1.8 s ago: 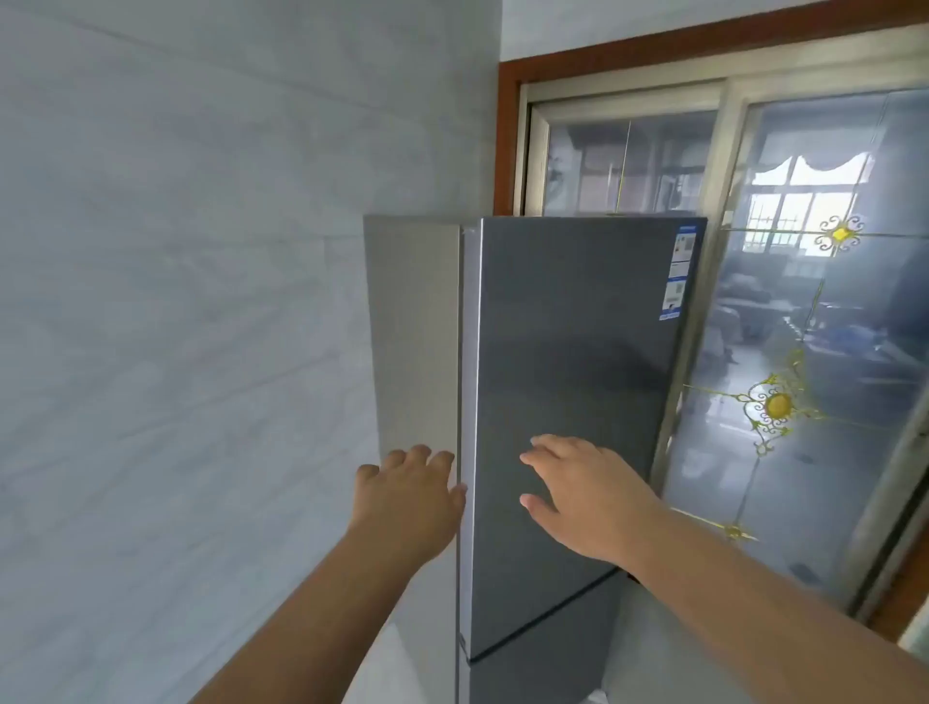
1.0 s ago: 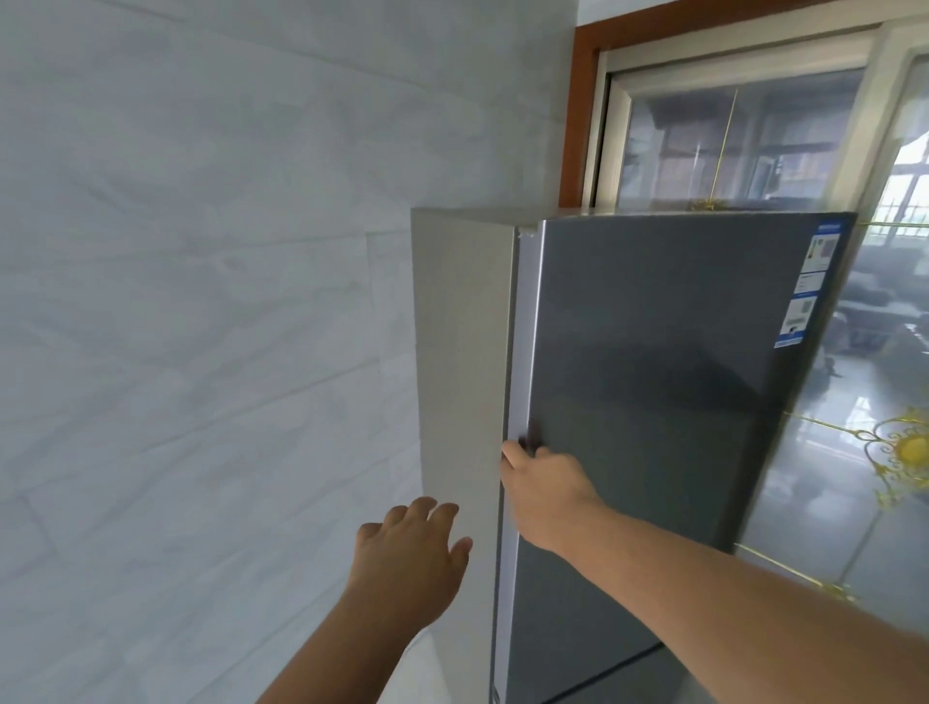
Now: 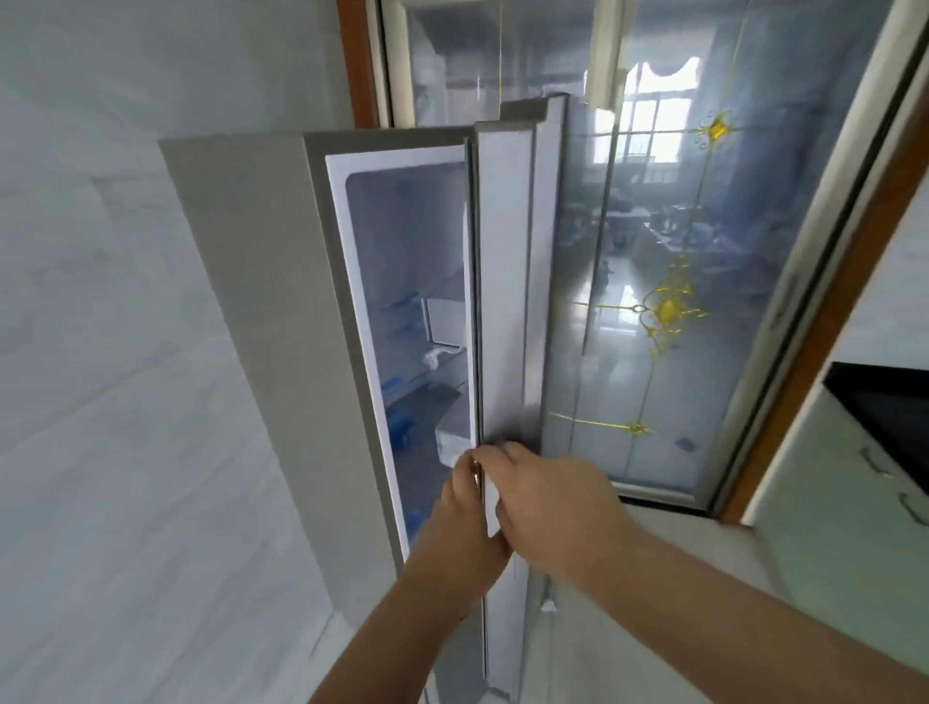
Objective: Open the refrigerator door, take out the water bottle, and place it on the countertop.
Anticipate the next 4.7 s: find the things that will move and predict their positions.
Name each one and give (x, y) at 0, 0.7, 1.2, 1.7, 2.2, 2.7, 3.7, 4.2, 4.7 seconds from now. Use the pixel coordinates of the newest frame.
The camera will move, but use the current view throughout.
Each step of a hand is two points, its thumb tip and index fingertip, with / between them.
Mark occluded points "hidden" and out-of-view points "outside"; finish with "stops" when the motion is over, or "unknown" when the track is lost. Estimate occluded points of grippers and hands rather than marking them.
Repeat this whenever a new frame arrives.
dark gray upper refrigerator door: (540, 363) (719, 354) (734, 308) (740, 293) (732, 302) (554, 324) stops
left hand: (526, 521)/(491, 458) (670, 558)/(691, 517) (763, 446)/(784, 393) (784, 412)/(801, 373) (790, 433)/(795, 375) (561, 475)/(547, 454) unknown
right hand: (499, 492)/(475, 448) (697, 468)/(699, 480) (831, 430)/(822, 435) (853, 406)/(834, 388) (844, 400)/(840, 365) (690, 508)/(680, 502) (460, 438)/(445, 411) (468, 425)/(455, 402) (467, 429)/(455, 412)

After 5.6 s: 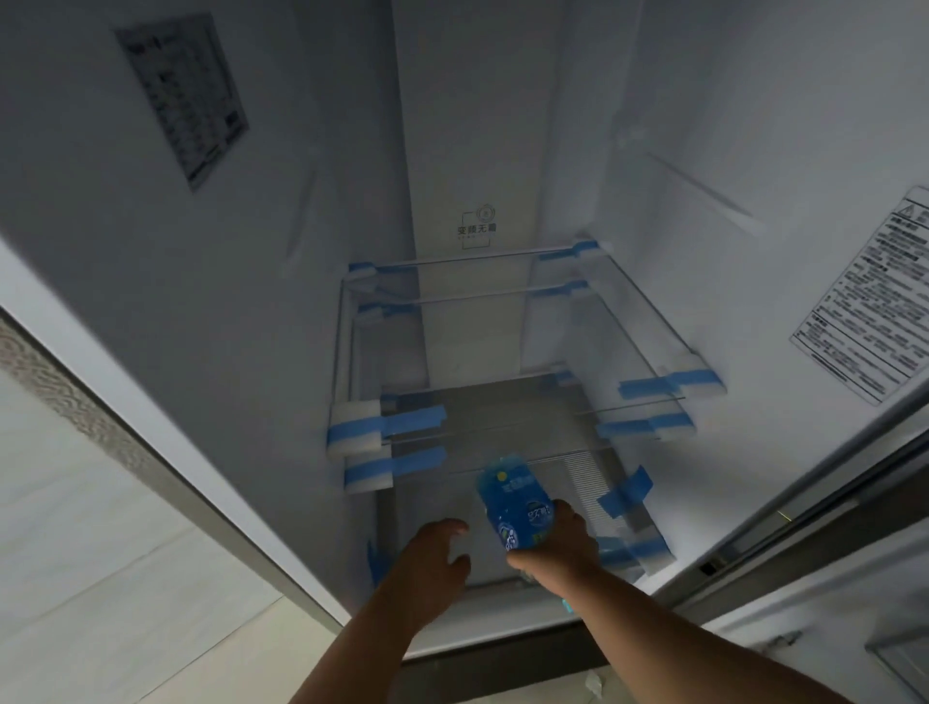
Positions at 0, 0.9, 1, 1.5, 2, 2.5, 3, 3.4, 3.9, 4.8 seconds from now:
blue plastic water bottle: (520, 511) (555, 552) (553, 563) (621, 630) outside outside outside hidden hidden hidden
left hand: (464, 557)/(466, 525) (499, 504)/(509, 503) (497, 509)/(507, 503) (558, 671)/(563, 531) outside outside outside unknown
right hand: (504, 564)/(541, 521) (604, 613)/(633, 525) (605, 626)/(630, 551) outside/(734, 650) outside outside unknown

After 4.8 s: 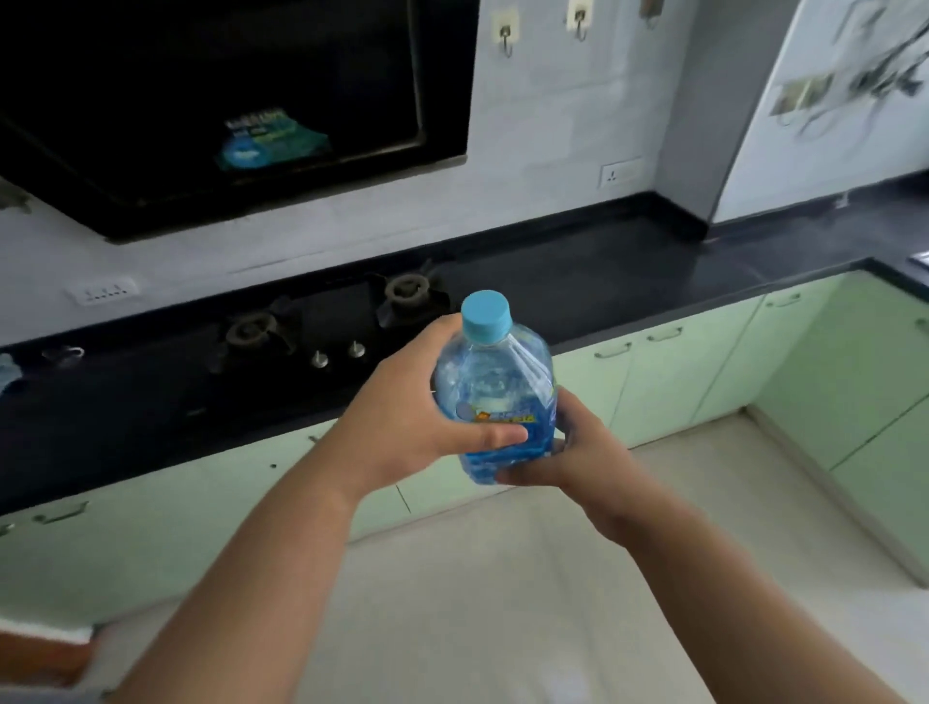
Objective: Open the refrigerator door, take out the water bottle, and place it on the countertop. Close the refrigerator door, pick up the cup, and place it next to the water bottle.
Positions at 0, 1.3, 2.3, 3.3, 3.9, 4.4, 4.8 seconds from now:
blue plastic water bottle: (496, 395) (690, 218) (615, 224) (609, 227) (646, 196) hidden hidden
left hand: (528, 436)/(502, 327) (706, 205)/(704, 172) (627, 221)/(606, 201) (616, 235)/(581, 206) (605, 205)/(589, 205) (634, 359)/(599, 390) (678, 575)/(640, 637)
right hand: (499, 481)/(508, 396) (679, 267)/(693, 236) (616, 251)/(615, 235) (624, 236)/(622, 243) (612, 192)/(608, 193) (589, 295)/(558, 306) (545, 436)/(509, 461)

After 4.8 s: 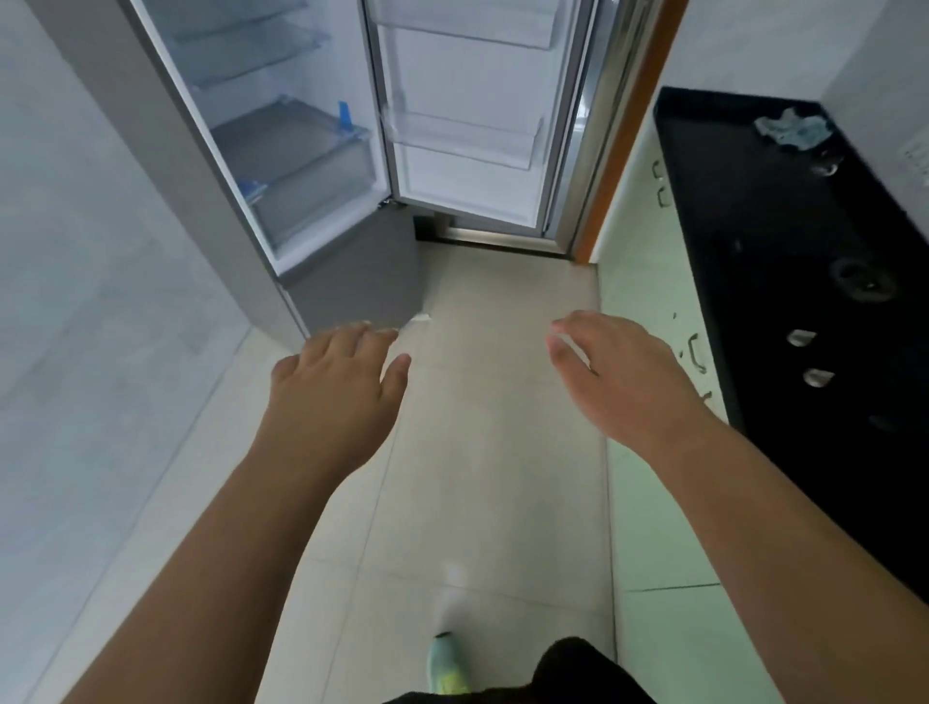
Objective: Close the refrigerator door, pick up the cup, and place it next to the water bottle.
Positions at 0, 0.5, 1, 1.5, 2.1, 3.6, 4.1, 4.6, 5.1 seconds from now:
dark gray upper refrigerator door: (472, 94) (472, 94) (472, 94) (472, 94) (472, 94) outside outside outside (283, 1)
left hand: (399, 356)/(390, 331) (431, 193)/(416, 192) (421, 99)/(408, 102) (432, 10)/(426, 2) (476, 48)/(486, 1) outside (376, 37)/outside (229, 26)/(209, 26) (154, 17)/(137, 15)
right hand: (558, 338)/(554, 324) (525, 176)/(522, 172) (491, 90)/(494, 85) (488, 15)/(501, 10) outside outside outside outside (216, 4)/outside

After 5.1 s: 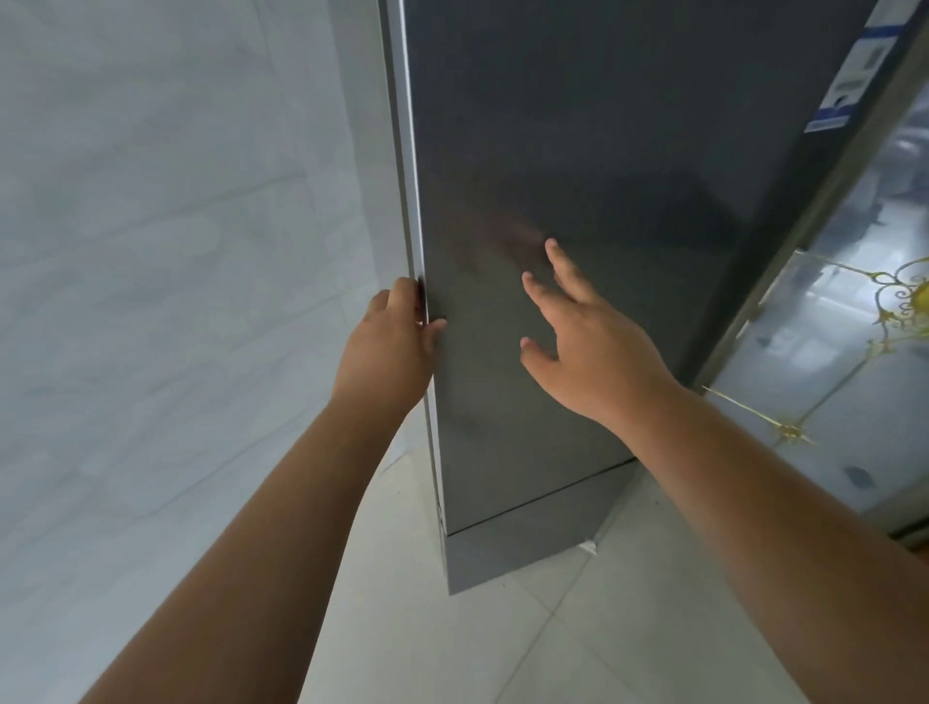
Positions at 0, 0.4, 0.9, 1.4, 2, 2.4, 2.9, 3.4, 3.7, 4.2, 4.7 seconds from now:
dark gray upper refrigerator door: (602, 232) (605, 229) (574, 246) stops
left hand: (436, 318)/(419, 309) (430, 305)/(415, 296) (435, 308)/(419, 296) (703, 473)/(703, 409) outside outside outside outside outside outside outside
right hand: (525, 333)/(528, 265) (505, 328)/(511, 262) (564, 377)/(583, 312) (862, 546)/(890, 506) outside outside outside outside outside outside outside

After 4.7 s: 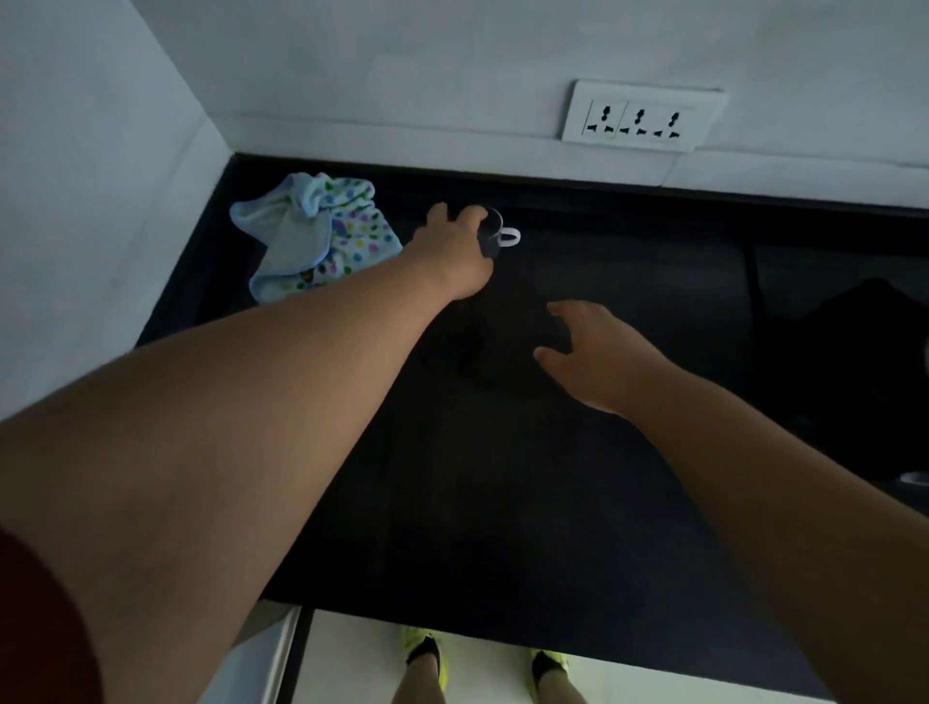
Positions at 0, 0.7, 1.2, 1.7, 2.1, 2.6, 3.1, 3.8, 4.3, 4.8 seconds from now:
small clear glass cup with handle: (489, 232) (535, 307) (538, 292) (608, 294) outside hidden hidden hidden hidden hidden
left hand: (486, 261)/(478, 210) (536, 328)/(533, 306) (566, 330)/(521, 244) (650, 356)/(623, 237) outside unknown
right hand: (535, 349)/(552, 297) (541, 330)/(562, 266) (540, 344)/(566, 260) (596, 363)/(636, 256) outside unknown

